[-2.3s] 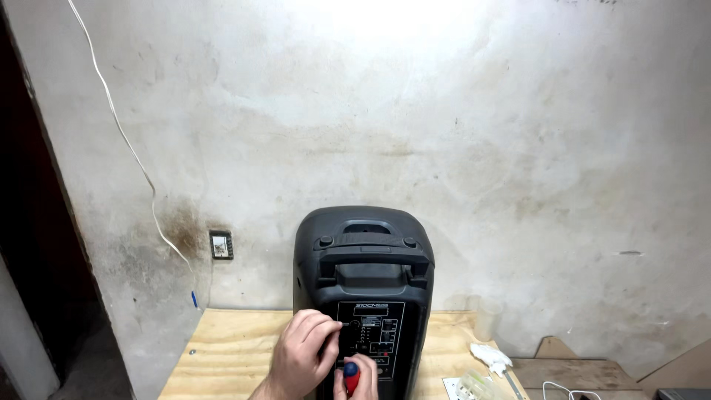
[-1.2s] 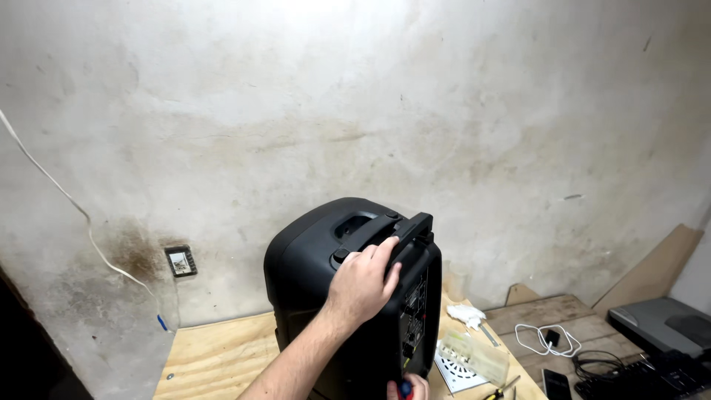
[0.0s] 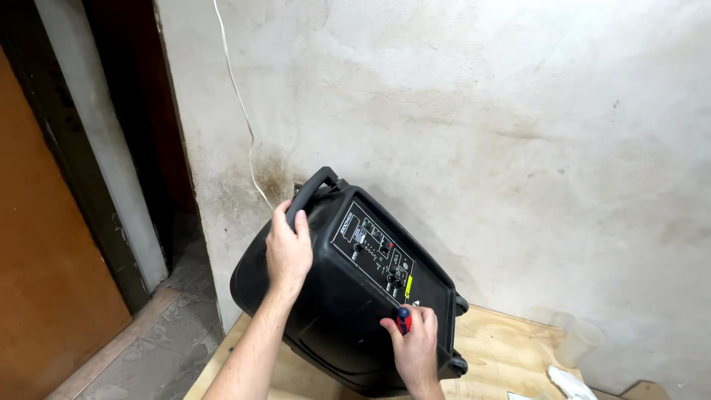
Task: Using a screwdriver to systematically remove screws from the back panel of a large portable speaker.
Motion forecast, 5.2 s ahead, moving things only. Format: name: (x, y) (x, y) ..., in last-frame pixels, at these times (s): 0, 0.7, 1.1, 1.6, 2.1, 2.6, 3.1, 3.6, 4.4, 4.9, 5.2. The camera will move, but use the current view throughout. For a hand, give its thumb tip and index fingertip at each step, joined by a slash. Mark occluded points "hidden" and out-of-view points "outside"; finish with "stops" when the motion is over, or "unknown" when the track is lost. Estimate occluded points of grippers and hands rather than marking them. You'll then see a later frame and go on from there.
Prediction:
large black portable speaker: (347, 291) (344, 325) (407, 350) (413, 349) (404, 351) stops
red and blue screwdriver: (403, 320) (371, 333) (424, 365) (436, 372) (478, 376) (481, 319) (455, 263) (459, 276) (456, 274) stops
left hand: (298, 213)/(290, 204) (243, 299)/(227, 290) (302, 311)/(290, 303) (312, 313)/(296, 307) (361, 321)/(367, 317) (457, 329)/(465, 328) (448, 281)/(449, 282) (444, 288)/(448, 289) stops
right hand: (384, 320)/(400, 309) (355, 343)/(370, 322) (403, 370)/(422, 352) (413, 373)/(427, 352) (485, 340)/(457, 344) (471, 301)/(471, 303) (441, 251)/(454, 263) (447, 262)/(459, 281) (442, 260)/(456, 278) (440, 262)/(456, 278) (445, 254)/(461, 263)

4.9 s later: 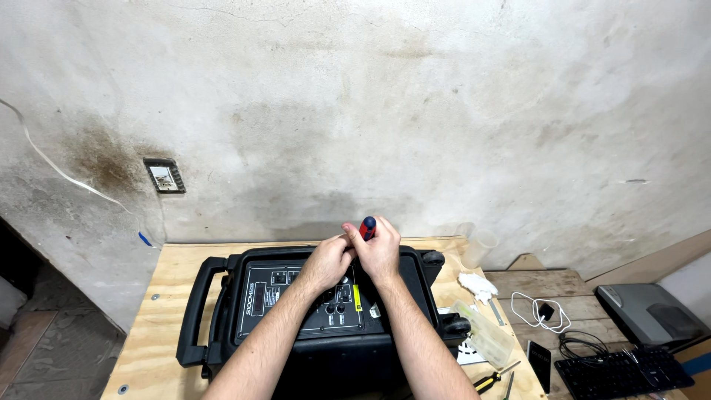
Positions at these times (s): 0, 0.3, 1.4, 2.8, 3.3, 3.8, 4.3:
right hand: (346, 224)/(366, 237) (349, 216)/(368, 220) (360, 212)/(363, 203) (358, 220)/(361, 206) (363, 223)/(365, 207) (354, 223)/(365, 204) (348, 225)/(366, 205)

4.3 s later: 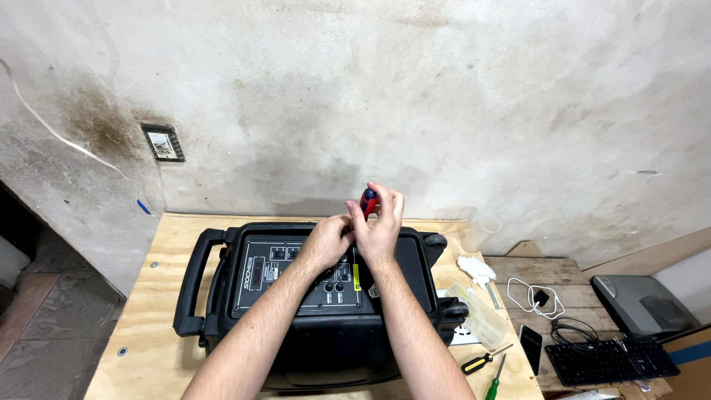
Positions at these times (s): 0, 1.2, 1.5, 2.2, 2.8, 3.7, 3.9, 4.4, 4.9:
right hand: (353, 202)/(372, 182) (359, 202)/(368, 178) (368, 204)/(377, 177) (348, 206)/(363, 189) (354, 210)/(362, 195) (353, 210)/(356, 198) (351, 213)/(362, 208) (348, 215)/(358, 202) (355, 212)/(362, 202)

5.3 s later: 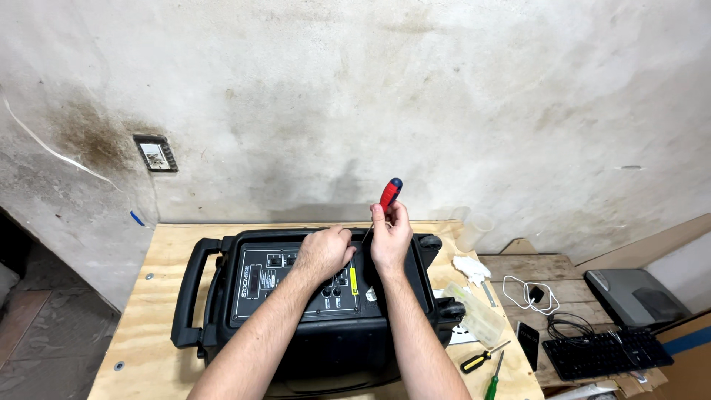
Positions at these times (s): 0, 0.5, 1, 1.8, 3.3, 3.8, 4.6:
red and blue screwdriver: (384, 204) (385, 203) (349, 199) (329, 201) (319, 218) (322, 206) (318, 217)
left hand: (351, 249)/(344, 247) (347, 232)/(336, 238) (312, 223)/(303, 229) (323, 253)/(322, 248) (351, 191)/(333, 214) (331, 199)/(338, 186) (320, 199)/(329, 189)
right hand: (377, 206)/(381, 203) (377, 205)/(382, 202) (337, 206)/(347, 197) (319, 208)/(328, 200) (306, 234)/(315, 224) (316, 232)/(314, 231) (308, 235)/(312, 232)

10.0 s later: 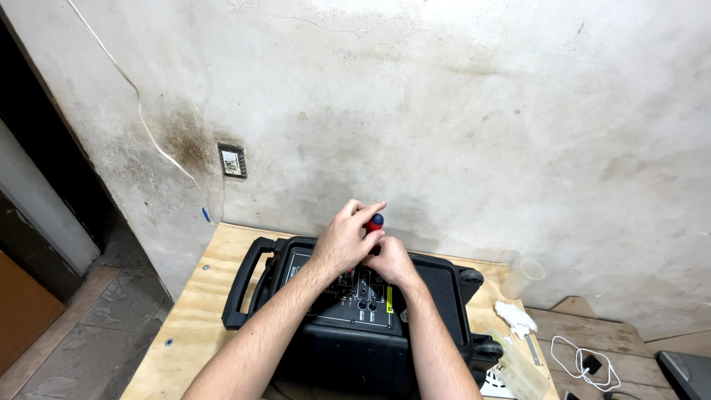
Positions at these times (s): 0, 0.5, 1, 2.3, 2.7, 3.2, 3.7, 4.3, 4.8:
red and blue screwdriver: (373, 229) (385, 219) (390, 219) (388, 221) (383, 222) (369, 234) (412, 269) (405, 277) (408, 291)
left hand: (379, 235)/(383, 205) (360, 259)/(358, 252) (370, 273)/(368, 272) (370, 294)/(369, 292) (356, 283)/(361, 285) (354, 245)/(349, 236) (419, 265)/(428, 241) (411, 271)/(421, 251) (413, 277)/(431, 276)
right hand: (363, 259)/(363, 257) (369, 243)/(367, 238) (372, 242)/(371, 239) (368, 244)/(367, 240) (365, 247)/(363, 243) (360, 266)/(356, 263) (395, 303)/(390, 305) (394, 314)/(390, 313) (395, 322)/(392, 319)

